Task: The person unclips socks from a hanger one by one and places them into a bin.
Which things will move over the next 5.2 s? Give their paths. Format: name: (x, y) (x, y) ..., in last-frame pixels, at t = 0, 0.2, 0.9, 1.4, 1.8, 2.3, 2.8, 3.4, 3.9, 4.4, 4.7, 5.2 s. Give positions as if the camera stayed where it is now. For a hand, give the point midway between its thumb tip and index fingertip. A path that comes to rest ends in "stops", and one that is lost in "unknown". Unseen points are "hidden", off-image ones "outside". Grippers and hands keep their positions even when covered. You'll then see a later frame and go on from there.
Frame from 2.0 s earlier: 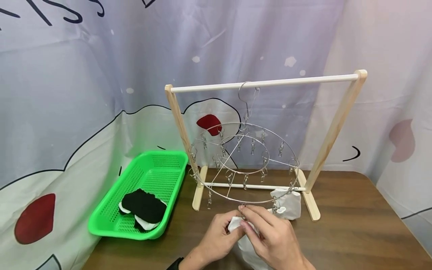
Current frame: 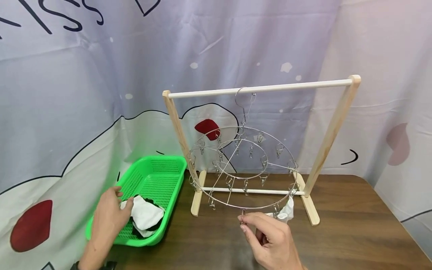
white sock: (256, 235) (256, 235) (256, 235) (256, 235) (256, 235) (256, 235) (256, 235) (246, 239) (243, 250) (244, 250) (244, 254) (245, 255)
left hand: (127, 193) (156, 194) (237, 211) (229, 209) (221, 205) (218, 204) unknown
right hand: (243, 226) (242, 226) (241, 228) (249, 226) (281, 204) (280, 206) (275, 207) (271, 208) (270, 209) (257, 223) (244, 226) (245, 227)

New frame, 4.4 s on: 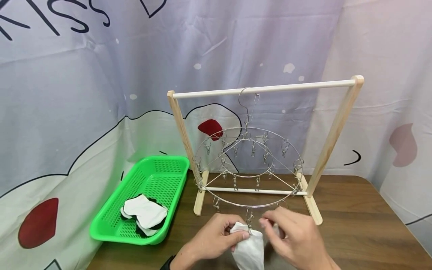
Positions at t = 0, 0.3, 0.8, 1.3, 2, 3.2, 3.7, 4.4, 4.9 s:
white sock: (248, 248) (249, 252) (249, 253) (202, 232) (142, 209) (147, 213) stops
left hand: (249, 240) (252, 241) (252, 246) (203, 214) (124, 199) (232, 205) (229, 207) (215, 202) (237, 244)
right hand: (261, 222) (248, 225) (249, 226) (250, 226) (249, 227) (246, 225) (251, 226) (286, 204) (277, 209)

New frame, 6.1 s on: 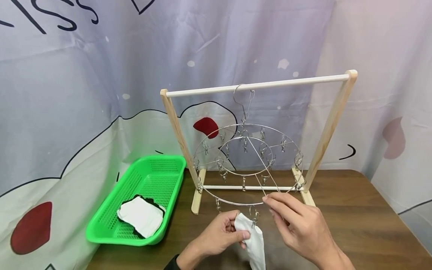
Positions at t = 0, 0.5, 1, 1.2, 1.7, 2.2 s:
white sock: (252, 241) (253, 242) (257, 244) (258, 246) (232, 242) hidden
left hand: (249, 236) (249, 236) (252, 240) (253, 242) (228, 229) unknown
right hand: (270, 207) (277, 213) (255, 219) (257, 221) (260, 219) unknown

